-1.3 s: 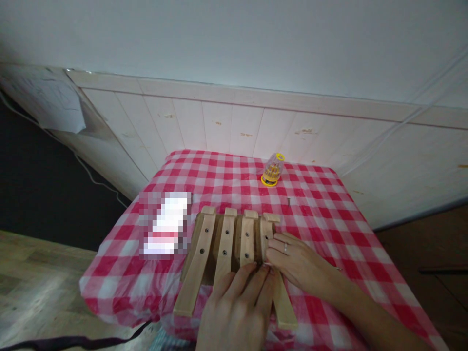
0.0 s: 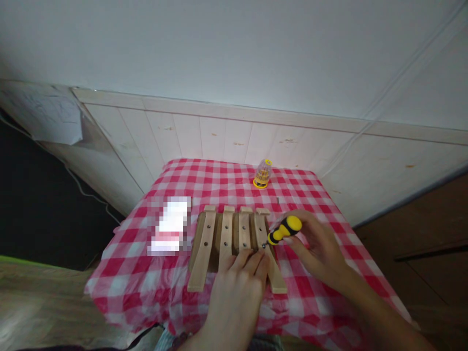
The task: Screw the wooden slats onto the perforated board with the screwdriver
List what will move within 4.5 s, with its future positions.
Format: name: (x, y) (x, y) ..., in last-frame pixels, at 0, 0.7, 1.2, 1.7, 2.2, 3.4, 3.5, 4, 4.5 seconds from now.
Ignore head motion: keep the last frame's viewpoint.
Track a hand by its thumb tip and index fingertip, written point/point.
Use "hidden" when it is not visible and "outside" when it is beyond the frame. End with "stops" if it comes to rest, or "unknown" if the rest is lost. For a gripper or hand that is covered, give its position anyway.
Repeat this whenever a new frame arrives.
yellow and black screwdriver: (284, 231) (282, 231) (280, 228) (284, 222) (282, 228) (277, 223) (275, 228) (275, 222) (277, 224)
right hand: (282, 233)/(279, 221) (278, 233)/(276, 221) (276, 233)/(274, 223) (304, 215)/(267, 211) (288, 226)/(280, 210) (288, 212)/(270, 222) (284, 223)/(271, 224) (287, 210)/(261, 215) (282, 219)/(266, 219)

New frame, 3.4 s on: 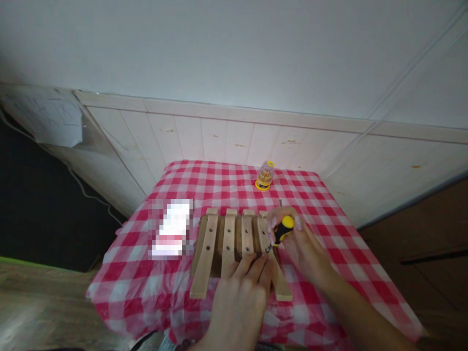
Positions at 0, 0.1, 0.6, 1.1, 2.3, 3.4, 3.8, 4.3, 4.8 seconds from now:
yellow and black screwdriver: (282, 229) (280, 234) (280, 227) (281, 230) (282, 231) (280, 232) (282, 229) (280, 240) (278, 234)
right hand: (293, 217)/(274, 227) (289, 228)/(275, 230) (292, 214)/(265, 220) (287, 224)/(270, 224) (289, 219)/(266, 237) (288, 218)/(270, 237) (286, 222)/(272, 218) (288, 237)/(271, 235) (288, 224)/(259, 229)

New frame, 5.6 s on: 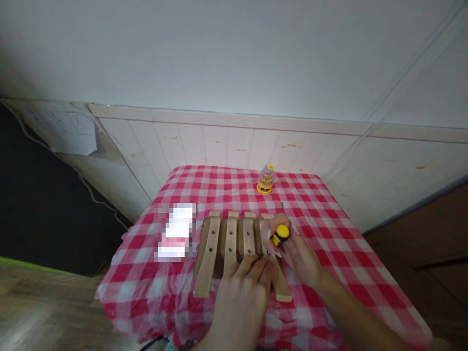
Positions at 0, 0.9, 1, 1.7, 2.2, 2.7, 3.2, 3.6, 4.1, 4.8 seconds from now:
right hand: (294, 222)/(264, 238) (292, 227)/(275, 239) (290, 228)/(275, 238) (296, 226)/(280, 234) (287, 227)/(266, 229) (280, 234)/(273, 225) (277, 237)/(272, 231) (288, 226)/(258, 227) (284, 224)/(264, 237) (286, 231)/(263, 240)

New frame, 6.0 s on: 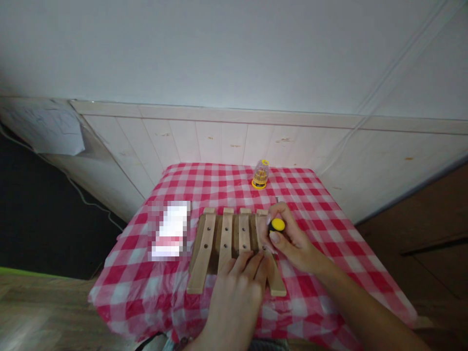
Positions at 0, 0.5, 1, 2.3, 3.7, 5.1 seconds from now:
yellow and black screwdriver: (276, 228) (268, 240) (265, 238) (274, 234) (270, 238) (280, 233)
right hand: (272, 234)/(266, 223) (264, 248)/(260, 237) (276, 228)/(247, 239) (272, 243)/(267, 232) (274, 244)/(266, 235) (278, 239)/(272, 227)

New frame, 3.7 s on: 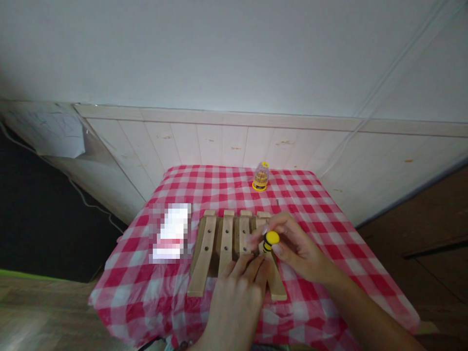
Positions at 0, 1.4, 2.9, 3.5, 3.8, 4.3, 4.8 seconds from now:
yellow and black screwdriver: (271, 241) (280, 236) (274, 244) (276, 241) (278, 242) (280, 238) (284, 237)
right hand: (275, 247)/(266, 237) (278, 242)/(272, 230) (278, 248)/(271, 240) (285, 239)/(257, 227) (280, 240)/(265, 233) (274, 213)/(279, 233) (303, 218)/(281, 246)

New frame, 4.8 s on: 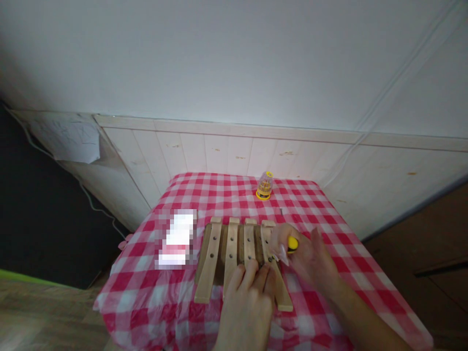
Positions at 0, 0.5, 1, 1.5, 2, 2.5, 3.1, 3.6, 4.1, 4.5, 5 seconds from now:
yellow and black screwdriver: (289, 246) (285, 249) (283, 246) (281, 246) (284, 246) (280, 249) (282, 254) (287, 247) (292, 248) (283, 250) (286, 250)
right hand: (307, 227)/(286, 255) (288, 249)/(286, 246) (291, 242)/(273, 243) (297, 235)/(267, 243) (288, 250)/(273, 237) (284, 253)/(276, 243) (289, 256)/(277, 252) (296, 238)/(274, 251) (288, 250)/(284, 241) (291, 243)/(270, 251) (289, 248)/(278, 246)

